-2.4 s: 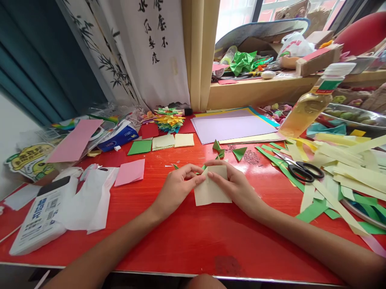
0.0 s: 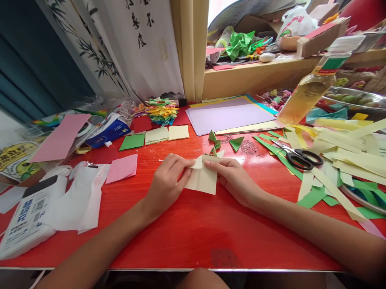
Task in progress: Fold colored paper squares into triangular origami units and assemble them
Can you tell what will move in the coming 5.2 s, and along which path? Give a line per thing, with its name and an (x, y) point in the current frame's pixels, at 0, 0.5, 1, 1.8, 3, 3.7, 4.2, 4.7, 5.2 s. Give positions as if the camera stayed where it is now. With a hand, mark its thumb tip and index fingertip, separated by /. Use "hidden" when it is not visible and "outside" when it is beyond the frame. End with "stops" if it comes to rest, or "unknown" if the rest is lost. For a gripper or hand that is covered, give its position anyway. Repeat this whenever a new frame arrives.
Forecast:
pale yellow origami paper square: (203, 175) (205, 176) (205, 178) (209, 178) (208, 187) (215, 164) (213, 166) (210, 169) (206, 175)
left hand: (189, 168)/(196, 163) (191, 176)/(204, 168) (193, 179)/(205, 172) (194, 179)/(204, 170) (199, 171)/(196, 177) (188, 156)/(189, 159) (238, 163)/(243, 160) (202, 161)/(203, 152) (200, 159)/(201, 164)
right hand: (208, 161)/(196, 163) (209, 160)/(198, 163) (209, 161)/(197, 164) (206, 164)/(202, 169) (202, 173)/(199, 180) (215, 153)/(211, 162) (211, 158)/(207, 165) (212, 155)/(205, 153) (206, 163)/(196, 154)

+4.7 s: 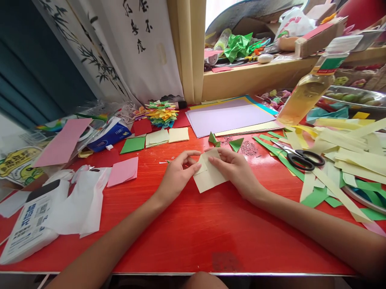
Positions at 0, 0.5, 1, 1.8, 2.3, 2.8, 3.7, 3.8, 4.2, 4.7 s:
pale yellow origami paper square: (210, 171) (206, 178) (205, 177) (206, 178) (208, 180) (207, 182) (208, 183) (207, 183) (208, 184) (210, 176)
left hand: (202, 163)/(203, 155) (200, 161)/(201, 167) (199, 161)/(199, 166) (201, 161)/(200, 167) (201, 160)/(200, 170) (201, 162)/(198, 170) (202, 162)/(198, 171) (202, 162)/(199, 170) stops
right hand: (212, 157)/(205, 156) (206, 165)/(196, 157) (208, 160)/(199, 154) (207, 164)/(198, 161) (208, 164)/(198, 163) (305, 93)/(294, 90) (295, 104)/(291, 100) (275, 105)/(266, 104) (207, 169)/(214, 183) (211, 158)/(210, 170)

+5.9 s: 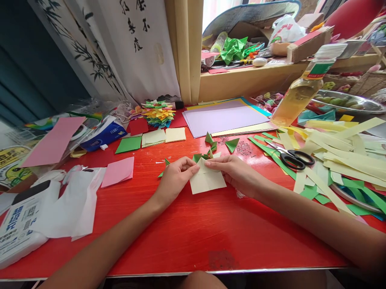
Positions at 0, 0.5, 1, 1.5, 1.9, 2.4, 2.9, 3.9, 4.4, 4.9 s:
pale yellow origami paper square: (206, 177) (205, 186) (196, 161) (206, 167) (206, 169) (205, 172) (206, 175) stops
left hand: (201, 166)/(197, 171) (199, 164)/(198, 170) (182, 151)/(181, 155) (199, 163)/(196, 170) (197, 162)/(196, 174) (197, 161)/(198, 173) (199, 164)/(201, 173) (200, 165)/(200, 175) stops
right hand: (205, 162)/(199, 167) (202, 172)/(201, 180) (212, 149)/(205, 155) (210, 157)/(202, 159) (213, 160)/(201, 152) (208, 161)/(200, 159) (206, 165)/(195, 161) (205, 167)/(196, 164) (207, 164)/(196, 167) (206, 167)/(197, 168)

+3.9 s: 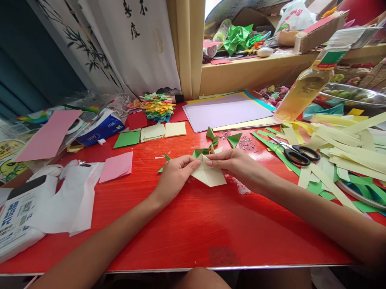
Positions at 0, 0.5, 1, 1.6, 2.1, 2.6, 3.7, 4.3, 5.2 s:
pale yellow origami paper square: (208, 172) (208, 173) (209, 173) (204, 179) (203, 144) (203, 159) (204, 164) (207, 170) (205, 165)
left hand: (201, 161)/(201, 171) (201, 161)/(200, 172) (202, 162)/(201, 171) (199, 159)/(196, 166) (194, 152)/(191, 156) (198, 157)/(200, 157) (193, 155)/(201, 153) (199, 159)/(203, 159) (199, 156)/(193, 162)
right hand: (206, 162)/(197, 159) (208, 159)/(197, 162) (207, 162)/(197, 163) (203, 170)/(204, 178) (209, 151)/(199, 153) (208, 154)/(207, 164) (213, 148)/(201, 146) (210, 154)/(203, 155) (211, 153)/(204, 165)

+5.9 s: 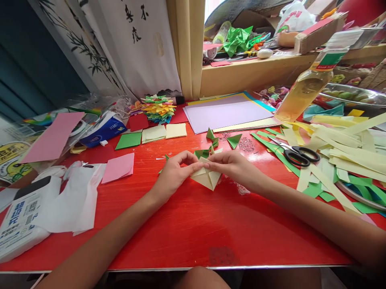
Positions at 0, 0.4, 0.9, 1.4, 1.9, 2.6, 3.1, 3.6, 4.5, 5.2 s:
pale yellow origami paper square: (207, 174) (208, 170) (204, 160) (202, 159) (197, 157) (200, 165) (202, 164) (202, 160) (200, 159) (202, 163)
left hand: (204, 163)/(199, 168) (204, 161)/(199, 169) (200, 159)/(199, 162) (193, 157)/(197, 159) (194, 156)/(192, 144) (198, 162)/(203, 159) (201, 165)/(202, 158) (198, 161)/(199, 157) (195, 160)/(201, 160) (200, 164)/(197, 156)
right hand: (206, 163)/(207, 175) (207, 161)/(210, 172) (210, 153)/(206, 162) (212, 155)/(208, 157) (212, 161)/(206, 164) (207, 159)/(205, 160) (207, 159)/(208, 164) (208, 157)/(209, 155) (208, 158)/(202, 158) (208, 163)/(205, 158)

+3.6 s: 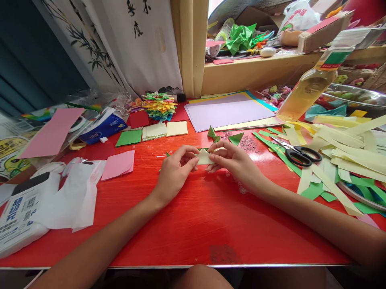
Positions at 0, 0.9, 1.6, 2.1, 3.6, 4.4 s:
right hand: (211, 155)/(211, 153) (211, 156)/(204, 156) (210, 160)/(207, 156) (210, 154)/(207, 158) (209, 160)/(196, 159) (206, 161)/(198, 163)

